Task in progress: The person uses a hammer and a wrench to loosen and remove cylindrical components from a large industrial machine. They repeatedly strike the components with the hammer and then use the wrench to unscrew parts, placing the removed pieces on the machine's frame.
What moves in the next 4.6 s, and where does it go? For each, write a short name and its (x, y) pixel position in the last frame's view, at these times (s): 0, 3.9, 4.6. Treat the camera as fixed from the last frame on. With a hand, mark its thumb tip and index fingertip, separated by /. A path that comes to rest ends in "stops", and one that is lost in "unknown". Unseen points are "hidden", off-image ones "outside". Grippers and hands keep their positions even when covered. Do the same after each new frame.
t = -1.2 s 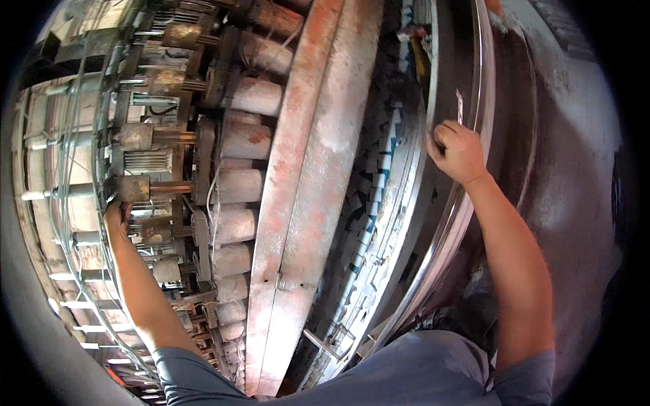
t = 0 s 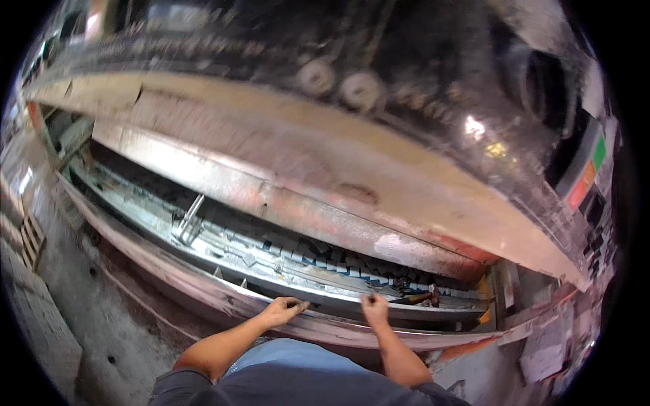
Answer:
small dark metal tool: (296, 303) hidden (225, 244)
left hand: (301, 301)/(299, 304) (213, 240)/(205, 233) (226, 248)/(221, 250)
right hand: (358, 297)/(364, 304) (357, 267)/(369, 261) (542, 224)/(568, 213)

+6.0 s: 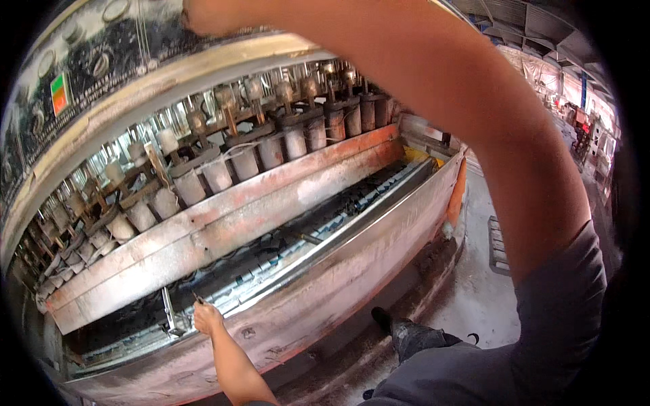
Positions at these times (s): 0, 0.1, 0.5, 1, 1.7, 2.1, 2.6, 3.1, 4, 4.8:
silver open-end wrench: hidden hidden hidden hidden (357, 241) (356, 245) (285, 230) (252, 143) (238, 91) (224, 98)
small dark metal tool: (199, 300) (199, 302) (195, 306) (190, 314) (195, 357) (206, 355) (249, 225) hidden hidden hidden
left hand: (202, 301)/(201, 306) (202, 302)/(201, 307) (197, 305)/(196, 310) (192, 314)/(186, 315) (197, 353)/(194, 357) (204, 348)/(202, 357) (260, 212)/(264, 215) (235, 135)/(256, 136) (235, 107)/(216, 107) (234, 108)/(214, 107)
right hand: (211, 22)/(216, 18) (190, 26)/(201, 39) (183, 19)/(185, 33) (260, 183)/(258, 171) (350, 244)/(357, 243) (350, 246)/(357, 246) (283, 234)/(284, 232) (250, 143)/(251, 144) (239, 91)/(239, 90) (224, 102)/(221, 96)

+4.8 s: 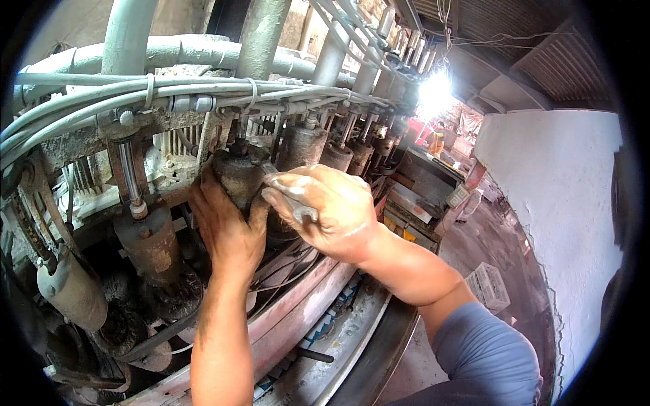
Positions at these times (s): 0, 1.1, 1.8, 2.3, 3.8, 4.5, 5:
silver open-end wrench: (284, 189) (287, 190) (304, 143) (287, 131) (292, 144) (228, 144) (162, 151)
right hand: (276, 199)/(279, 182) (274, 198)/(284, 180) (294, 148)/(289, 141) (277, 142)/(278, 129) (287, 148)/(284, 145) (220, 160)/(241, 149) (199, 170)/(204, 161)

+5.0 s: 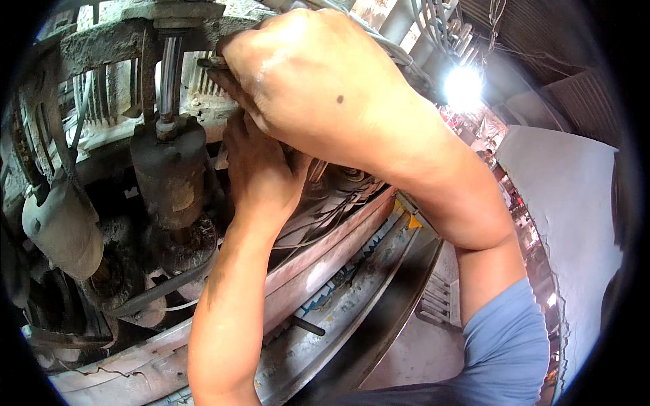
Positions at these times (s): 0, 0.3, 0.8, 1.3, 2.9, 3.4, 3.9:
silver open-end wrench: (213, 64) (195, 91) (296, 61) (329, 104) (388, 318) (381, 312) hidden
left hand: (308, 148)/(251, 99) (309, 151)/(264, 105) (317, 142)/(266, 99) (311, 144)/(263, 99) unknown
right hand: (254, 94)/(263, 85) (244, 110)/(253, 107) (283, 84)/(292, 74) (324, 115)/(321, 99) (389, 318)/(390, 315) (382, 315)/(385, 317) (392, 308)/(393, 308)

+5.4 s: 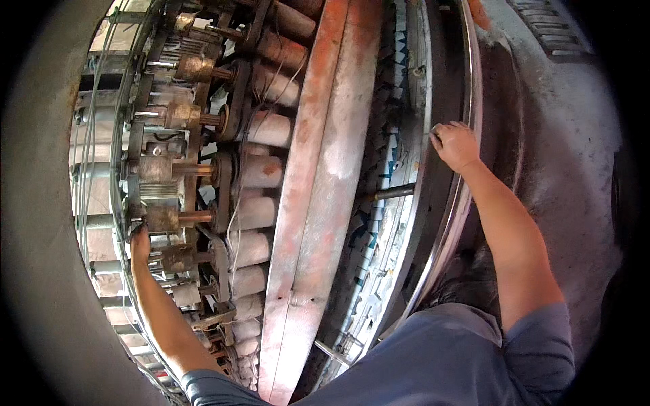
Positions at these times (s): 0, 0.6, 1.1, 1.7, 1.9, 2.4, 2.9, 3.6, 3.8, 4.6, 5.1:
left hand: (144, 224)/(142, 226) (144, 226)/(145, 228) (143, 227)/(141, 227) (144, 228)/(140, 225) (145, 225)/(146, 227) (139, 240)/(136, 241) (149, 219)/(151, 224) (141, 223)/(147, 227) (139, 229)/(146, 233) (140, 228)/(144, 231) (143, 224)/(143, 224)

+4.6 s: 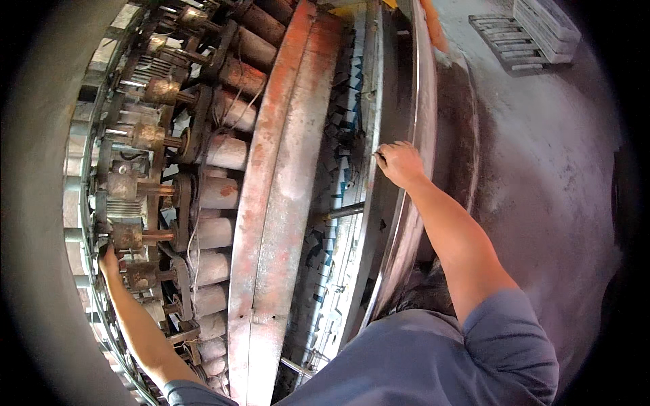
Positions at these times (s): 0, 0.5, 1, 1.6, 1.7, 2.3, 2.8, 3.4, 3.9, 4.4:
left hand: (107, 241)/(110, 244) (111, 236)/(110, 236) (110, 234)/(107, 231) (109, 231)/(105, 231) (108, 228)/(101, 227) (99, 228)/(96, 228) (103, 232)/(100, 235) (104, 241)/(103, 246) (102, 237)/(101, 236) (139, 139)/(140, 148)

